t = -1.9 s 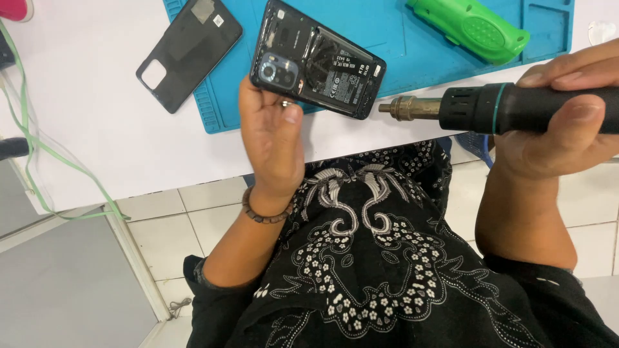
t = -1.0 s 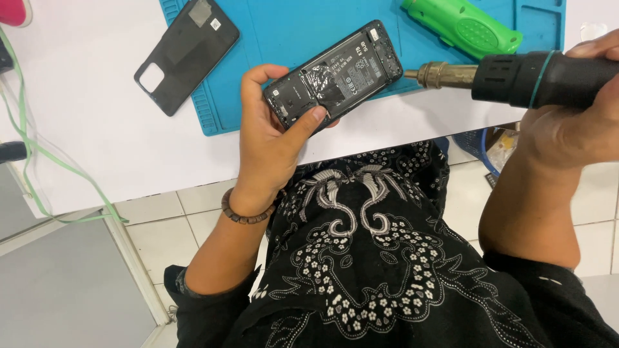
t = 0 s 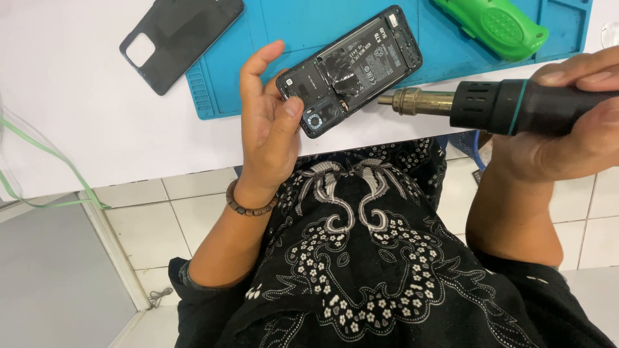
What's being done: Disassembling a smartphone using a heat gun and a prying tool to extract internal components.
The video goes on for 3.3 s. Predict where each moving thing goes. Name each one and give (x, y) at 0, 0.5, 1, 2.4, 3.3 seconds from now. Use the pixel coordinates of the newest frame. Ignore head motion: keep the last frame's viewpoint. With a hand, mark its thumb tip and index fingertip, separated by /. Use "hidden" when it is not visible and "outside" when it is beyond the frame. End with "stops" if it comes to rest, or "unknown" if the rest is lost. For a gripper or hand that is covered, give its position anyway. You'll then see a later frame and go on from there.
black heat gun with metal nozzle: (515, 106) (483, 124) (462, 131) (552, 80) (548, 76)
left hand: (297, 100)/(278, 48) (271, 102)/(280, 48) (259, 103)/(278, 48) (263, 104)/(281, 48) (270, 107)/(281, 47)
right hand: outside/(580, 87) (588, 121)/(543, 100) (560, 130)/(522, 101) outside/(596, 64) outside/(589, 64)

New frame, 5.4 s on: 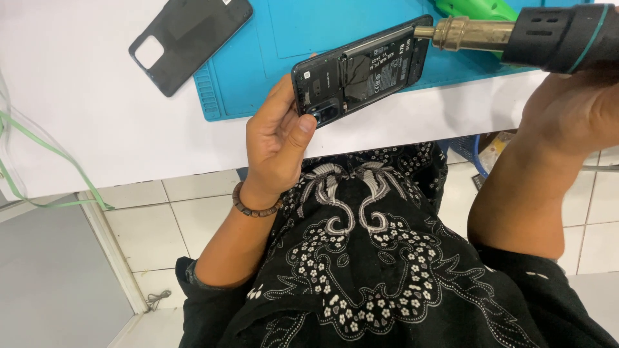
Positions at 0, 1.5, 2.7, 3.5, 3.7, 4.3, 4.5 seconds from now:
opened black smartphone: (362, 71) (368, 73) (348, 49) (379, 72) (388, 79) (383, 75) (378, 73)
black heat gun with metal nozzle: (569, 39) (581, 39) (572, 74) (584, 40) (579, 42) (601, 40) (589, 53)
left hand: (308, 118)/(311, 69) (317, 123)/(327, 87) (343, 41)/(327, 1) (366, 87)/(368, 39) (373, 93)/(378, 46) (368, 91)/(368, 41) (363, 88)/(361, 37)
right hand: outside outside/(617, 40) outside outside outside outside outside

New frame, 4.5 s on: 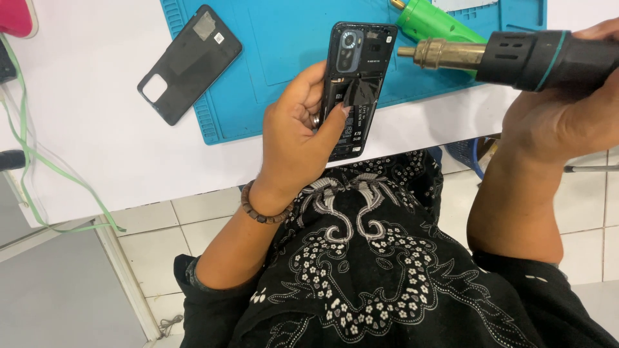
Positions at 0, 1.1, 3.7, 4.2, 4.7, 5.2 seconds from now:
opened black smartphone: (357, 90) (325, 63) (313, 72) (311, 70) (251, 100) (256, 113)
black heat gun with metal nozzle: (542, 60) (496, 122) hidden hidden hidden hidden
green rotary tool with thin metal tip: (445, 31) (445, 31) (445, 31) (422, 22) (375, 189) (373, 193)
left hand: (345, 104)/(339, 60) (325, 78)/(300, 46) (311, 83)/(277, 53) (307, 86)/(278, 47) (255, 119)/(215, 89) (265, 132)/(217, 106)
right hand: outside/(583, 49) (567, 108)/(543, 92) outside (400, 38)/(433, 1) (375, 196)/(367, 172) (374, 197)/(365, 174)

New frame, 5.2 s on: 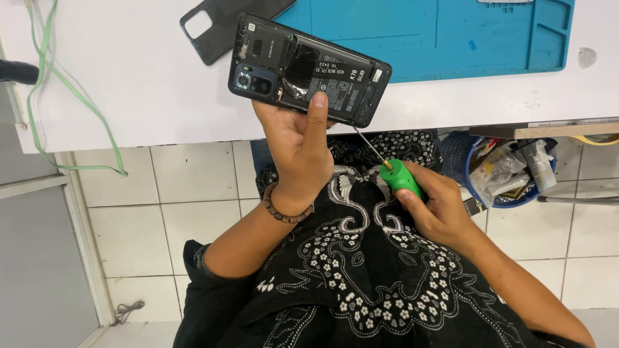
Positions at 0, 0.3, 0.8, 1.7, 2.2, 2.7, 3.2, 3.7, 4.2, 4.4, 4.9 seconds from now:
opened black smartphone: (309, 71) (309, 74) (310, 73) (317, 81) (318, 82) (318, 83) (316, 80) (317, 83) (316, 84) (316, 83) (293, 89)
green rotary tool with thin metal tip: (403, 182) (405, 181) (407, 178) (409, 173) (410, 171) (413, 170) (404, 176) (404, 176) (406, 173) (407, 171) (405, 186)
left hand: (315, 93)/(270, 56) (313, 95)/(270, 61) (309, 95)/(270, 63) (319, 102)/(281, 69) (319, 104)/(281, 69) (319, 105)/(281, 68) (317, 104)/(277, 68) (319, 104)/(279, 72) (319, 106)/(282, 71) (317, 105)/(279, 70) (290, 105)/(267, 61)
right hand: (400, 189)/(394, 164) (402, 188)/(395, 164) (404, 184)/(396, 161) (408, 180)/(396, 163) (409, 179)/(397, 163) (413, 175)/(399, 163) (402, 185)/(394, 167) (404, 183)/(394, 164) (405, 180)/(393, 162) (408, 179)/(395, 162) (405, 200)/(393, 172)

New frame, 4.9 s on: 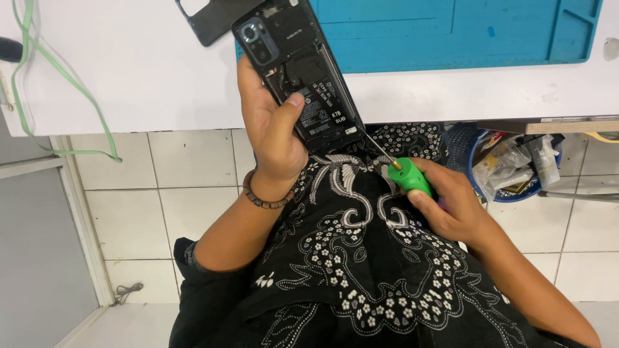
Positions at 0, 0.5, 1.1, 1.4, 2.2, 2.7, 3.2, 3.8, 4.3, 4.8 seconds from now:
opened black smartphone: (300, 73) (300, 76) (313, 89) (317, 92) (330, 104) (341, 112) (351, 124) (345, 137) (327, 155) (327, 160)
left hand: (297, 91)/(272, 41) (301, 76)/(286, 45) (315, 86)/(303, 60) (319, 92)/(307, 64) (332, 105)/(320, 74) (338, 110)/(329, 85) (346, 123)/(338, 95) (343, 138)/(337, 111) (325, 161)/(325, 132) (323, 169)/(326, 140)
right hand: (412, 195)/(401, 165) (407, 195)/(397, 167) (407, 193)/(398, 166) (408, 191)/(398, 164) (410, 185)/(397, 161) (411, 182)/(398, 161) (412, 179)/(399, 160) (416, 178)/(404, 158) (412, 186)/(408, 160) (410, 192)/(407, 167)

